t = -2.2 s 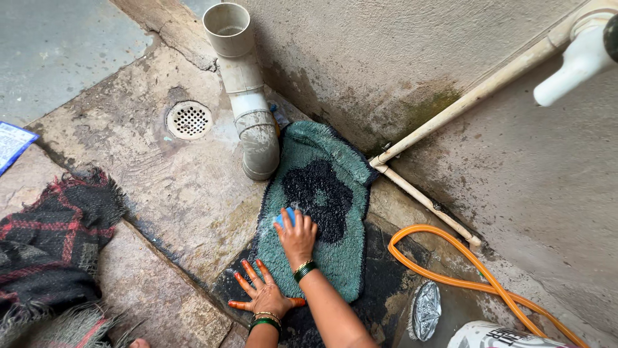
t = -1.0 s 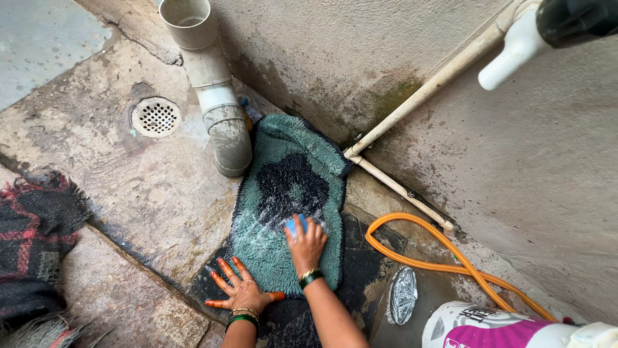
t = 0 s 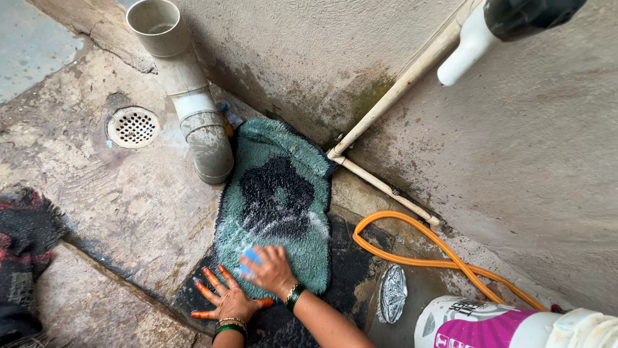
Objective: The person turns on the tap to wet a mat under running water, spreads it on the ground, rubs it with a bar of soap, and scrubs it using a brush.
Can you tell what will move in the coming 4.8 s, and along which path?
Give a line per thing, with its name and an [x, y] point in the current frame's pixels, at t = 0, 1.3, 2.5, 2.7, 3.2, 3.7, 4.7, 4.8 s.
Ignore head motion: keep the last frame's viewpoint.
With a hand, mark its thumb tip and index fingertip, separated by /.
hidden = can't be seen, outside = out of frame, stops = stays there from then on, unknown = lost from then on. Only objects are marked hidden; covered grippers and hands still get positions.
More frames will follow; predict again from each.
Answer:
green mat with dark flower pattern: [276, 202] [276, 202] [277, 197] [274, 200] [270, 224] stops
blue soap bar: [251, 260] [297, 206] [275, 221] [294, 197] [308, 197] [284, 193] [230, 222] [249, 198]
left hand: [275, 300]/[219, 265] [276, 298]/[220, 265] [276, 275]/[278, 269] [281, 276]/[276, 276] [279, 310]/[265, 312] [289, 302]/[243, 254] stops
right hand: [247, 265]/[250, 248] [289, 216]/[292, 203] [270, 234]/[268, 220] [283, 205]/[287, 193] [292, 205]/[299, 194] [270, 204]/[273, 193] [224, 230]/[225, 212] [236, 213]/[242, 197]

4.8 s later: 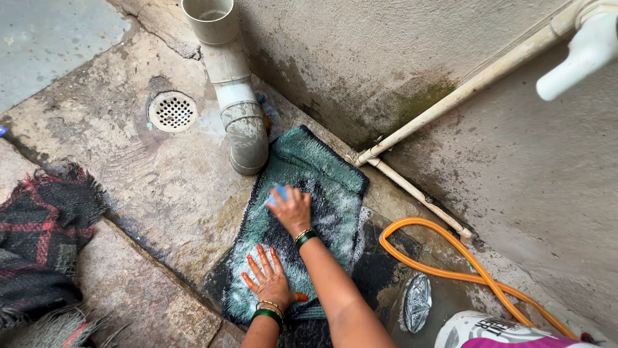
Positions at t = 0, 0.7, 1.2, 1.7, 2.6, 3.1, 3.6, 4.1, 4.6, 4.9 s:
green mat with dark flower pattern: [299, 220] [299, 220] [295, 227] [299, 244] stops
blue soap bar: [277, 195] [293, 229] [299, 223] [317, 209] [295, 179] [286, 168] [298, 180] [296, 214] [302, 246] [336, 205]
left hand: [308, 302]/[269, 249] [300, 291]/[301, 267] [301, 290]/[298, 289] [306, 291]/[285, 245] [303, 308]/[276, 244] [305, 310]/[278, 247] [304, 309]/[278, 245] [304, 305]/[279, 240] [303, 306]/[284, 237] [303, 305]/[281, 235]
right hand: [263, 209]/[270, 194] [292, 230]/[294, 213] [294, 233]/[297, 218] [309, 219]/[314, 207] [284, 188]/[285, 178] [272, 180]/[275, 167] [289, 189]/[294, 179] [289, 222]/[294, 205] [299, 245]/[307, 229] [321, 210]/[336, 195]

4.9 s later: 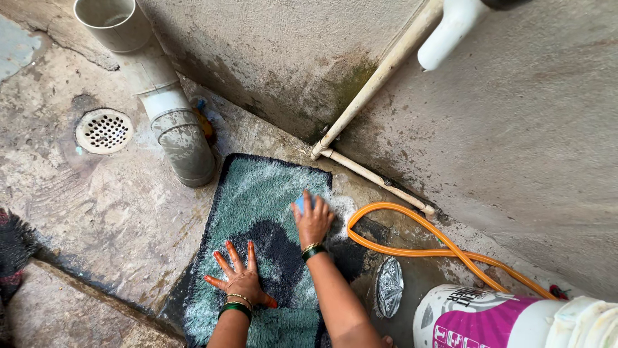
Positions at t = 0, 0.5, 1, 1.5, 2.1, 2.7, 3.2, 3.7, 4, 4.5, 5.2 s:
blue soap bar: [302, 204] [303, 188] [280, 173] [263, 162] [274, 192] [272, 242] [273, 250] [255, 222] [266, 201] [218, 218] [280, 202]
right hand: [289, 211]/[302, 194] [288, 191]/[304, 179] [260, 180]/[274, 165] [245, 176]/[252, 160] [260, 201]/[265, 184] [266, 246]/[270, 228] [267, 252]/[272, 233] [250, 232]/[254, 214] [262, 202]/[275, 189] [214, 223]/[215, 205] [267, 207]/[278, 193]

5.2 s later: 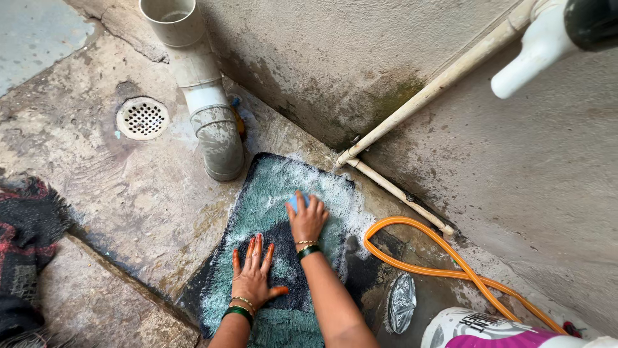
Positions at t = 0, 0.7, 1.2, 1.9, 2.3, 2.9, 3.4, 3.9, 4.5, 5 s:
green mat with dark flower pattern: [282, 251] [282, 251] [282, 251] [294, 259] [301, 258] [286, 236] [319, 218] [308, 226] [304, 231] [304, 231]
blue soap bar: [297, 202] [296, 246] [312, 217] [297, 216] [310, 214] [353, 171] [411, 217] [333, 235] [312, 223] [286, 249]
left hand: [287, 298]/[268, 242] [278, 243]/[272, 216] [258, 272]/[248, 248] [259, 276]/[249, 253] [274, 295]/[277, 269] [237, 270]/[230, 254] [300, 315]/[318, 293] [281, 323]/[282, 319] [296, 322]/[256, 274] [298, 330]/[259, 273]
right hand: [284, 205]/[296, 193] [288, 253]/[294, 235] [298, 224]/[306, 208] [291, 218]/[299, 205] [295, 213]/[306, 209] [345, 161]/[342, 159] [402, 209]/[405, 201] [324, 233]/[336, 218] [298, 233]/[301, 217] [278, 261]/[279, 242]

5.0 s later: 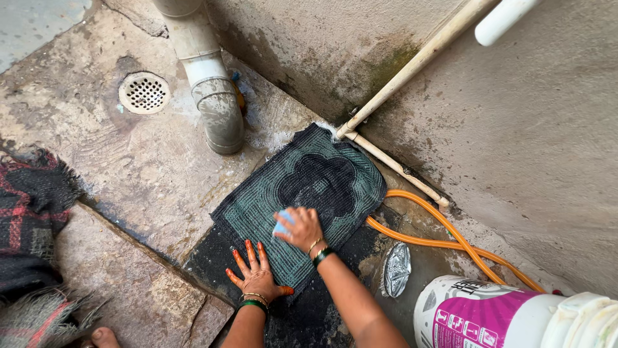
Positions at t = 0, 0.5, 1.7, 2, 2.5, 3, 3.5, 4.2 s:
green mat with dark flower pattern: [300, 204] [300, 204] [300, 204] [300, 204] [300, 204] [300, 204] [303, 197] [287, 209]
blue soap bar: [284, 222] [271, 211] [273, 198] [304, 181] [293, 197] [292, 207] [307, 214] [287, 215]
left hand: [295, 295]/[258, 244] [294, 294]/[258, 244] [295, 294]/[259, 244] [293, 294]/[257, 245] [292, 295]/[257, 244] [292, 295]/[256, 244] [295, 278]/[293, 236] [291, 252]/[272, 238]
right hand: [276, 233]/[277, 215] [262, 222]/[266, 199] [262, 205]/[268, 187] [290, 185]/[301, 170] [281, 203]/[291, 185] [280, 214]/[287, 196] [301, 217]/[306, 200] [282, 225]/[281, 207]

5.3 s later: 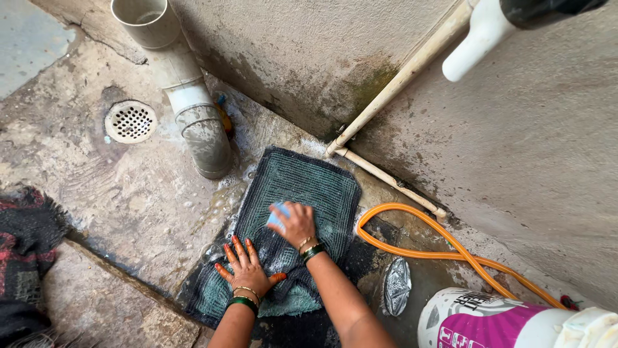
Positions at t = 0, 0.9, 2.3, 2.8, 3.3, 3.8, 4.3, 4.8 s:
green mat with dark flower pattern: [285, 232] [285, 232] [264, 248] [263, 256] stops
blue soap bar: [279, 216] [256, 215] [285, 201] [283, 195] [283, 188] [262, 190] [296, 197] [296, 202]
left hand: [286, 272]/[244, 238] [291, 278]/[245, 237] [281, 284]/[273, 273] [278, 282]/[255, 255] [277, 283]/[259, 253] stops
right hand: [269, 226]/[273, 207] [252, 221]/[254, 203] [275, 208]/[286, 192] [266, 203]/[276, 187] [262, 192]/[273, 178] [243, 199]/[252, 184] [280, 202]/[291, 189] [278, 209]/[288, 195]

